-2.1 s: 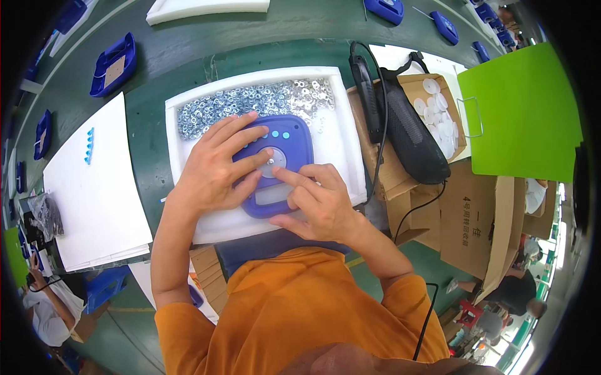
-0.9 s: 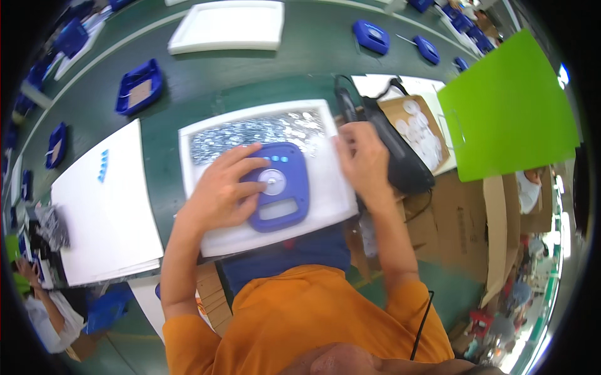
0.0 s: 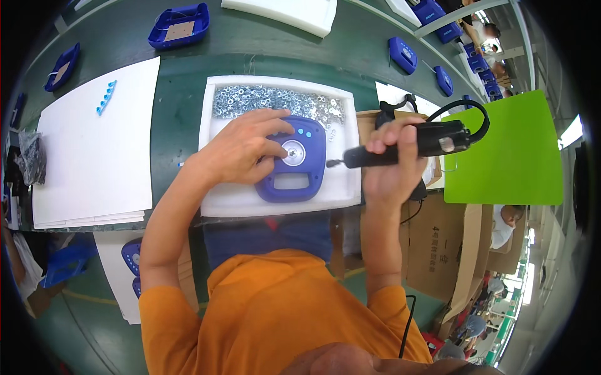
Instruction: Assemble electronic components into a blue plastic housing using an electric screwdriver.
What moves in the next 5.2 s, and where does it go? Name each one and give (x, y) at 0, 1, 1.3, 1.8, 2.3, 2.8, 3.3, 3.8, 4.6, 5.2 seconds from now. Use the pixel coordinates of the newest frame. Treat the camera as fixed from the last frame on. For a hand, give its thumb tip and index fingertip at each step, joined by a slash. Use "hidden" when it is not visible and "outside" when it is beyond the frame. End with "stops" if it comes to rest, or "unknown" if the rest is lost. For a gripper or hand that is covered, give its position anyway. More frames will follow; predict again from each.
black electric screwdriver: (408, 145) (344, 122) (345, 117) (347, 120) (407, 105) (370, 118) (376, 119) stops
blue plastic housing: (292, 158) (282, 157) (283, 156) (284, 157) (303, 155) (341, 161) (370, 117) outside stops
blue plastic housing: (178, 26) (178, 26) (178, 26) (178, 26) (178, 26) (178, 26) (178, 26) (221, 22) (232, 41) (300, 126)
left hand: (264, 159)/(280, 155) (267, 159)/(280, 156) (266, 159)/(282, 156) (266, 159)/(282, 158) (259, 156)/(279, 155) (264, 185)/(272, 177) (269, 163)/(267, 143) (251, 37)/(257, 22) (211, 36)/(210, 42) (246, 88)/(248, 103)
right hand: (406, 129)/(408, 117) (299, 116)/(318, 110) (305, 128)/(322, 108) (304, 123)/(322, 112) (419, 96)/(409, 80) (366, 114)/(376, 114) (331, 141)/(332, 136) (318, 146)/(320, 143) (311, 148)/(313, 145) (329, 141)/(344, 112)

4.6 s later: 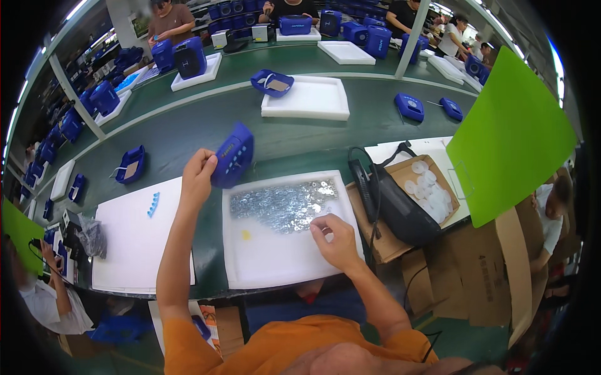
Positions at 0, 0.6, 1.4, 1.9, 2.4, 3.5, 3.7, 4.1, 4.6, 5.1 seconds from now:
blue plastic housing: (232, 157) (269, 215) (291, 239) stops
translucent white plastic disc: hidden hidden hidden hidden (411, 185) (293, 234) stops
left hand: (215, 157)/(216, 161) (229, 199)/(237, 207) (238, 220)/(239, 217) (239, 215)/(240, 216) (245, 198)/(246, 199) (275, 218)/(277, 216) (270, 214)/(272, 210) (267, 211)/(268, 208) (275, 218)/(276, 215) (286, 229)/(285, 226)
right hand: (312, 227)/(313, 223) (306, 219)/(311, 193) (317, 230)/(328, 234) (339, 217)/(342, 217) (411, 190)/(412, 182) (299, 224)/(300, 218) (328, 200)/(329, 195) (333, 191)/(333, 187) (333, 196)/(335, 195) (303, 240)/(302, 237)

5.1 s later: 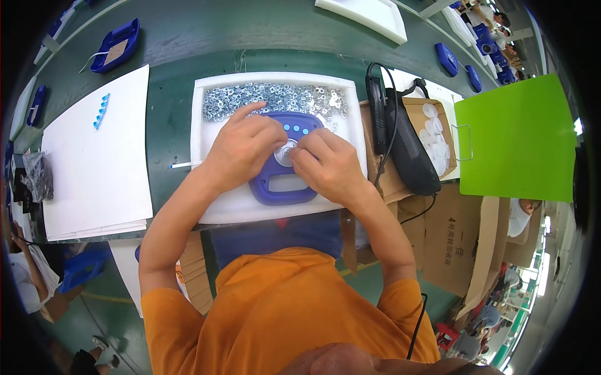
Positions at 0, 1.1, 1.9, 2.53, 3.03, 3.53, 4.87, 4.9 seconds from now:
black electric screwdriver: (377, 112) (377, 112) (377, 112) (377, 112) (377, 112) (377, 112) (394, 135) (388, 131)
left hand: (278, 144)/(280, 140) (277, 161)/(285, 155) (254, 155)/(281, 148) (254, 155)/(285, 148) (254, 156)/(284, 149) (251, 160)/(273, 158) (261, 153)/(277, 155) (261, 154)/(277, 155)
right hand: (298, 161)/(300, 157) (309, 161)/(314, 155) (281, 200)/(289, 176) (281, 200)/(305, 196) (282, 199)/(305, 197) (283, 194)/(303, 189) (370, 123)/(385, 108) (349, 120)/(370, 105)

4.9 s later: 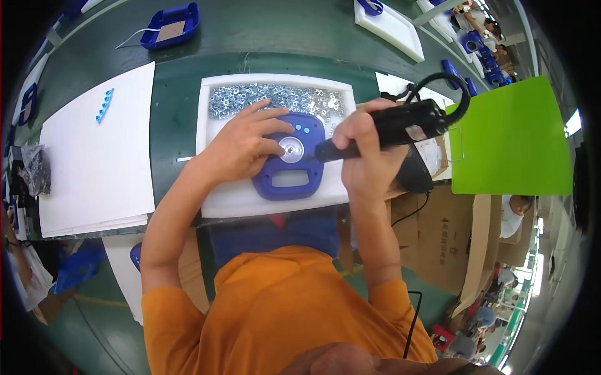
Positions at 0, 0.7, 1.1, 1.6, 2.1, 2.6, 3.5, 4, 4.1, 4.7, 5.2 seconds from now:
black electric screwdriver: (385, 129) (346, 117) (346, 115) (412, 100) (366, 113) (374, 118) stops
blue plastic housing: (289, 156) (285, 157) (288, 157) (297, 154) (325, 156) (338, 138) (354, 27) stops
blue plastic housing: (170, 26) (170, 26) (170, 26) (170, 26) (170, 26) (170, 26) (210, 21) (214, 25) (217, 30) (278, 106) (289, 154)
translucent white plastic disc: (291, 150) (288, 149) (291, 150) (297, 149) (328, 150) (343, 129) (358, 21) stops
left hand: (263, 152)/(279, 154) (268, 154)/(280, 156) (264, 153)/(280, 155) (261, 153)/(275, 153) (255, 171)/(270, 171) (255, 187)/(261, 169) (191, 44)/(191, 38) (193, 18)/(191, 20) (189, 17)/(188, 25) (197, 51)/(229, 69) (214, 125)/(211, 124)
right hand: (351, 118)/(369, 105) (300, 112)/(317, 106) (297, 113)/(312, 108) (413, 84)/(409, 79) (361, 111)/(374, 110) (328, 131)/(333, 127) (308, 138)/(310, 138) (313, 136)/(315, 134) (319, 127)/(322, 123) (321, 119)/(328, 95) (316, 144)/(317, 151)

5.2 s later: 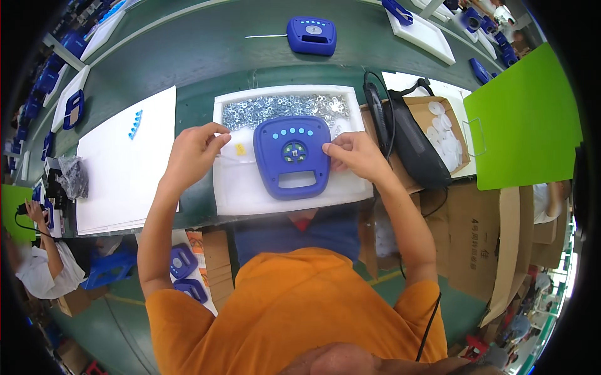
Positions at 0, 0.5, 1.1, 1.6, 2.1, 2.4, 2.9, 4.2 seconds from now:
translucent white plastic disc: hidden hidden hidden (427, 113) (425, 95) (324, 138) (295, 153) (296, 153)
left hand: (228, 137)/(226, 136) (248, 133)/(250, 130) (240, 125)/(244, 125) (253, 113)/(252, 112) (263, 121)/(263, 119) (276, 129)/(278, 127) (279, 139)/(283, 136) (285, 146)/(289, 143)
right hand: (323, 147)/(328, 153) (338, 138)/(347, 142) (406, 103)/(408, 104) (424, 119)/(427, 111) (428, 103)/(428, 103) (335, 152)/(334, 145) (317, 158)/(314, 149) (306, 153)/(308, 151)

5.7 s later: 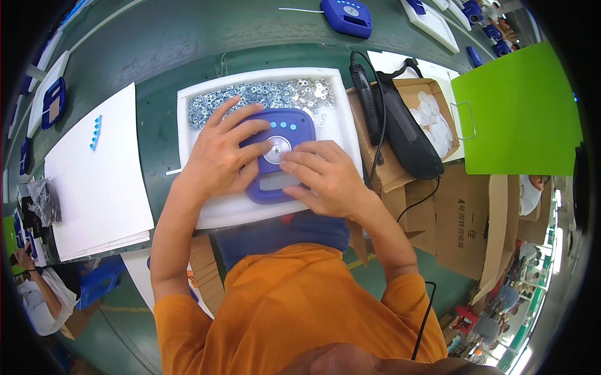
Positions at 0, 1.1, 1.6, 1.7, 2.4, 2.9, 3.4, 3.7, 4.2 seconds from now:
black electric screwdriver: (365, 101) (365, 101) (365, 101) (365, 101) (365, 101) (365, 101) (366, 95) (404, 96) (378, 124)
left hand: (247, 157)/(265, 147) (258, 161)/(270, 148) (256, 161)/(269, 150) (256, 161)/(270, 149) (255, 161)/(269, 150) (255, 163)/(265, 159) (256, 158)/(267, 156) (260, 156)/(269, 153) (263, 155)/(264, 153)
right hand: (291, 189)/(285, 165) (279, 202)/(303, 188) (280, 207)/(306, 194) (280, 207)/(305, 194) (281, 204)/(305, 192) (284, 197)/(305, 189) (359, 103)/(374, 91) (394, 90)/(407, 84) (368, 97)/(372, 85)

